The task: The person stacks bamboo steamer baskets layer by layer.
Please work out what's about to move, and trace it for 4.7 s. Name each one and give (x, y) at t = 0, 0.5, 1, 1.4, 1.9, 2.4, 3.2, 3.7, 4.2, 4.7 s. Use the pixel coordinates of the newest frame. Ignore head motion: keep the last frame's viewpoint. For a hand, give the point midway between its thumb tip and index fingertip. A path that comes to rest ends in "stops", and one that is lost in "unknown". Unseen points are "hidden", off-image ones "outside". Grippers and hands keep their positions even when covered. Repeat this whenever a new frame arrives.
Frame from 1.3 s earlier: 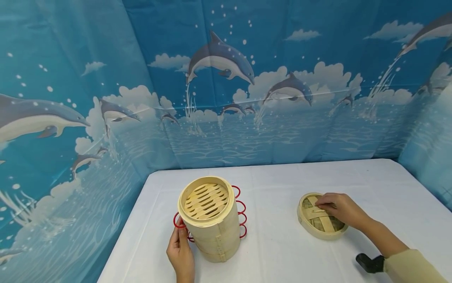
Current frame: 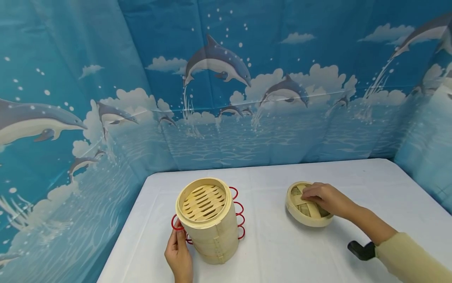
round woven bamboo steamer lid: (310, 203) (269, 162) (224, 173) (210, 186) (204, 194) (203, 195) (203, 195) (203, 195) (202, 196) (200, 198)
right hand: (311, 199) (270, 159) (224, 170) (209, 184) (203, 191) (201, 192) (201, 192) (201, 192) (200, 192) (198, 196)

